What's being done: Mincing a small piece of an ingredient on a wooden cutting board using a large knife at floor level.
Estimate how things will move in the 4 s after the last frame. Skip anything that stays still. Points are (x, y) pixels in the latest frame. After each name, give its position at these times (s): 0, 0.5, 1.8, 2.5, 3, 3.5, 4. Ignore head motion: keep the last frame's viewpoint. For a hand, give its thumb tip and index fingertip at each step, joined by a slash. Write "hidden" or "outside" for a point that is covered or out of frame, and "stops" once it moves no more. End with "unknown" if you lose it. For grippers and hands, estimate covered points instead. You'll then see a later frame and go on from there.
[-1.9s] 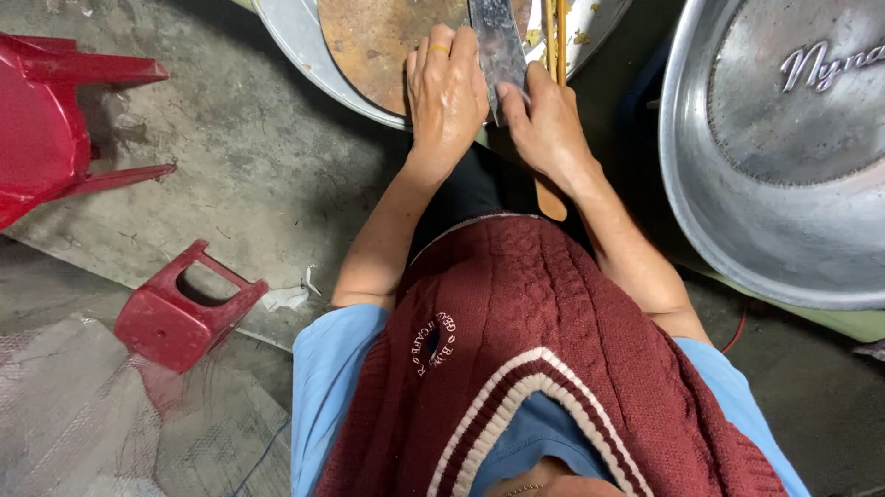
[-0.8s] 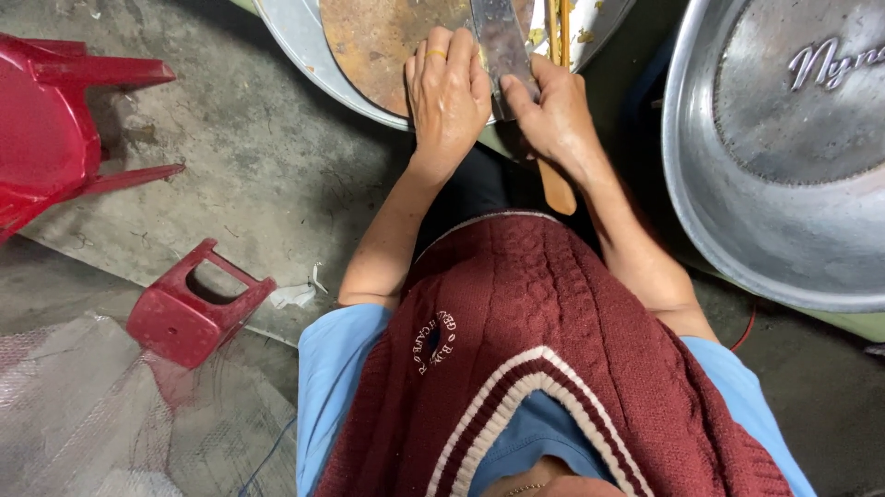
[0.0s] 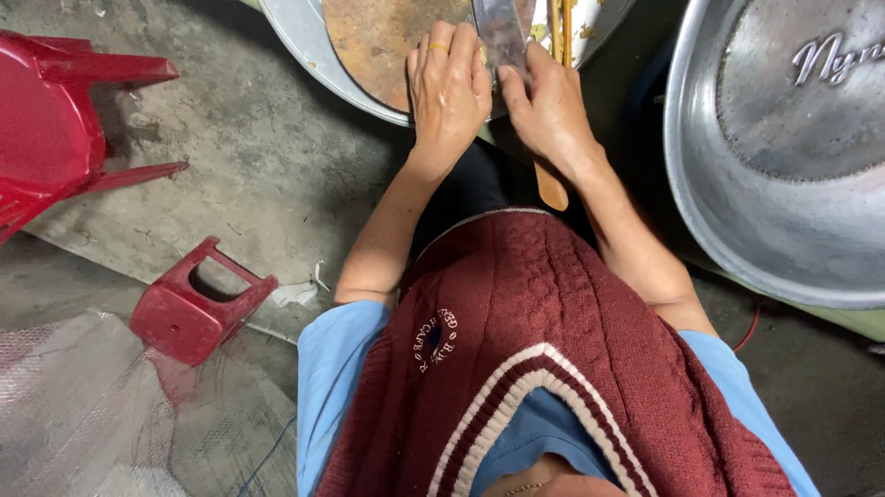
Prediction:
large knife with wooden handle: (507, 55) (508, 53) (517, 48) (556, 58) (584, 59) (574, 49) (541, 67)
left hand: (475, 58)/(474, 43) (474, 58)/(476, 42) (476, 57)/(483, 45) (523, 29)/(522, 21) (544, 41)/(547, 31) (498, 54)/(518, 5) (464, 65)/(477, 42)
right hand: (510, 72)/(519, 83) (517, 67)/(526, 80) (525, 70)/(533, 77) (554, 69)/(546, 66) (599, 44)/(587, 32) (578, 54)/(568, 48) (539, 82)/(536, 80)

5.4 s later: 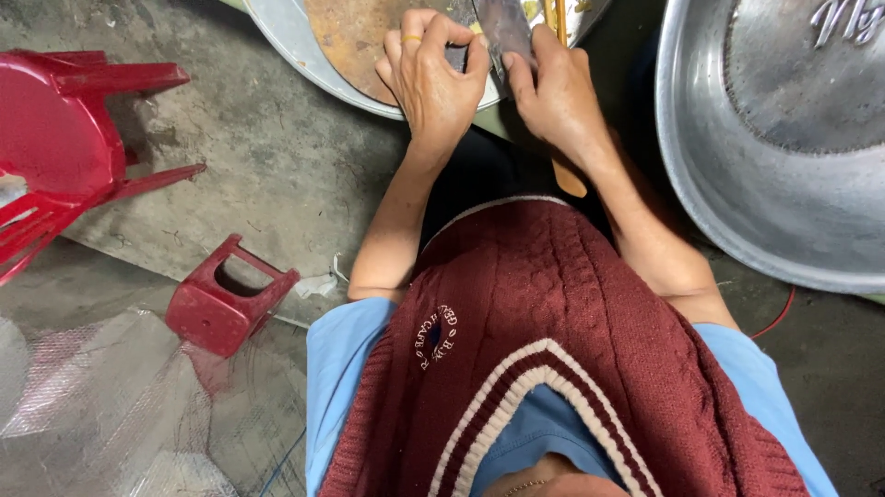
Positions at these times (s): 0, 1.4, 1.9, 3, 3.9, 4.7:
right hand: (515, 57)/(528, 69) (517, 48)/(532, 55) (525, 46)/(537, 51) (521, 47)/(528, 43) (525, 65)/(536, 74) (539, 63)/(542, 53)

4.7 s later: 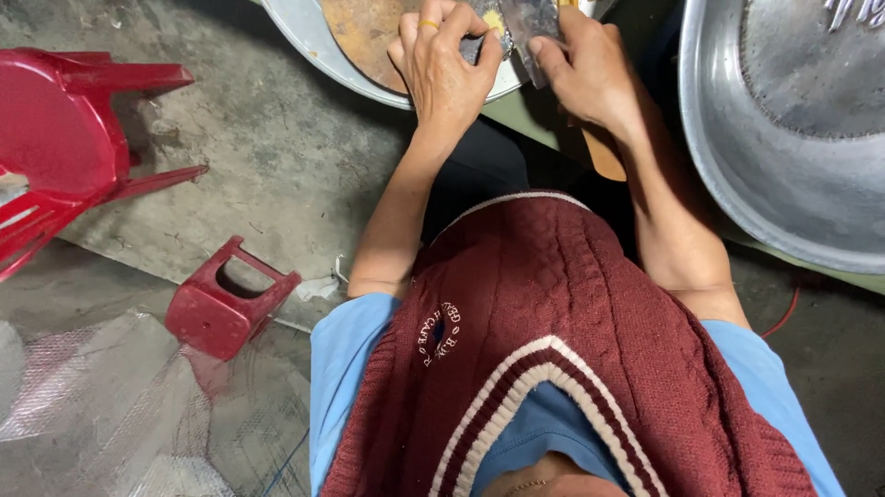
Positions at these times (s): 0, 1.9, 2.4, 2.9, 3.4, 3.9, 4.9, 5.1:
large knife with wooden handle: (534, 30) (582, 27) (562, 35) (553, 36) (521, 46) (510, 37) (519, 20) (515, 21)
left hand: (492, 36)/(481, 39) outside (487, 28)/(476, 10) (490, 38)/(498, 13) (477, 40)/(473, 28) (485, 42)/(474, 36) stops
right hand: (547, 48)/(549, 38) outside (568, 21)/(559, 27) (554, 40)/(549, 33) (527, 60)/(532, 66) (522, 50)/(534, 57) (528, 36)/(535, 36) (524, 36)/(531, 35)

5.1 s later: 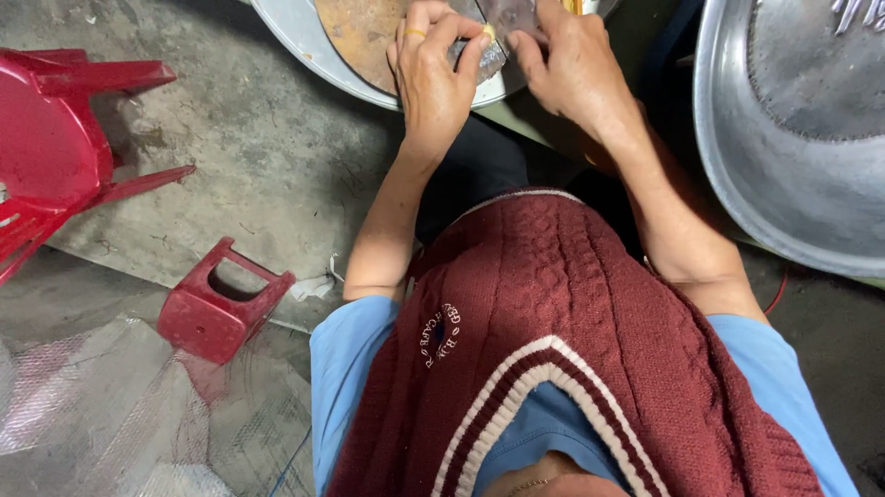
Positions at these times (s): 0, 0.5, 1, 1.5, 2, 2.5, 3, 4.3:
large knife with wooden handle: (516, 22) (514, 22) (539, 26) (538, 24) (540, 25) (526, 26) (537, 20) (572, 25)
right hand: (525, 38)/(531, 36) (525, 40)/(534, 44) (549, 42)/(561, 49) (544, 38)/(550, 39) (548, 41)/(555, 50) (537, 43)/(551, 57) (549, 40)/(563, 52) (573, 34)/(566, 20)

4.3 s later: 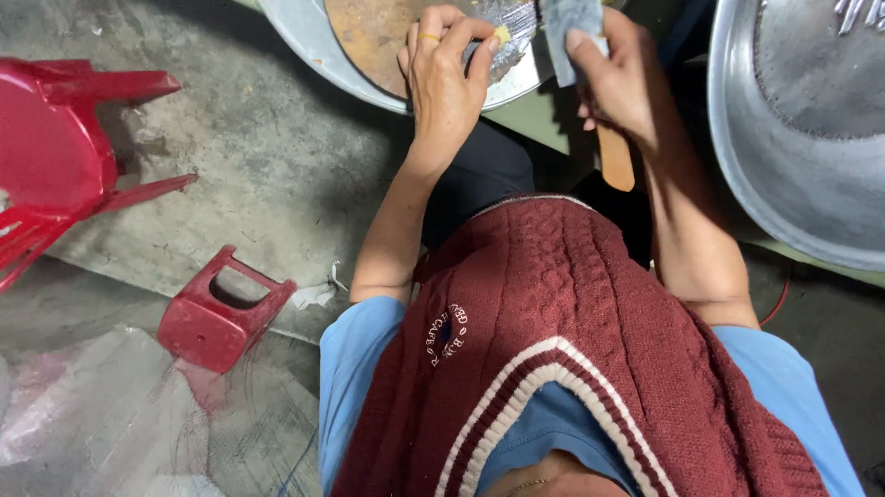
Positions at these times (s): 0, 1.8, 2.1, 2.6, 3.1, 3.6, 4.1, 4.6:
large knife with wooden handle: (571, 30) (583, 38) (571, 45) (559, 51) (513, 62) (527, 58) (485, 44) (482, 37)
small yellow ginger piece: (501, 34) (486, 32) (481, 31) (477, 34) (479, 40) (483, 49) hidden hidden
left hand: (495, 44)/(491, 35) (474, 1)/outside (478, 34)/(467, 25) (471, 41)/(487, 25) (474, 41)/(464, 43) (475, 52)/(474, 42) (465, 48)/(463, 48) (470, 52)/(467, 49)
right hand: (572, 39)/(565, 26) (603, 14)/(585, 21) (580, 34)/(564, 33) (560, 47)/(547, 51) (520, 76)/(521, 85) (535, 72)/(534, 72) (511, 107)/(508, 60) (502, 94)/(499, 43)

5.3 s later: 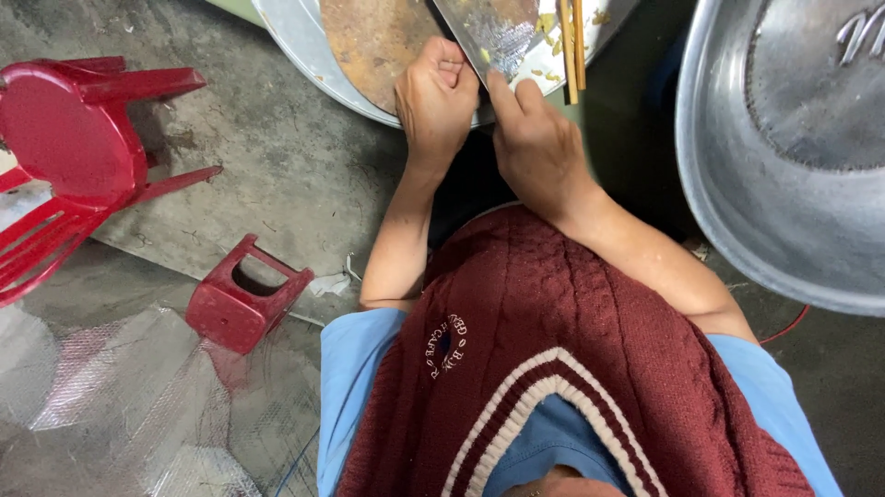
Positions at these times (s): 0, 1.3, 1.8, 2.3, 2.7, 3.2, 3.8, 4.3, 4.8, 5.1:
large knife with wooden handle: (472, 44) (472, 49) (469, 47) (470, 47) (523, 75) (527, 75) (518, 70) (519, 74) stops
right hand: (501, 110)/(493, 69) (500, 113)/(491, 66) (502, 114)/(490, 70) (500, 112)/(491, 69) (540, 105)/(528, 79) (532, 93)/(534, 84) (529, 87)/(533, 68) (530, 91)/(531, 72) (532, 92)/(536, 77) (530, 97)/(536, 82)

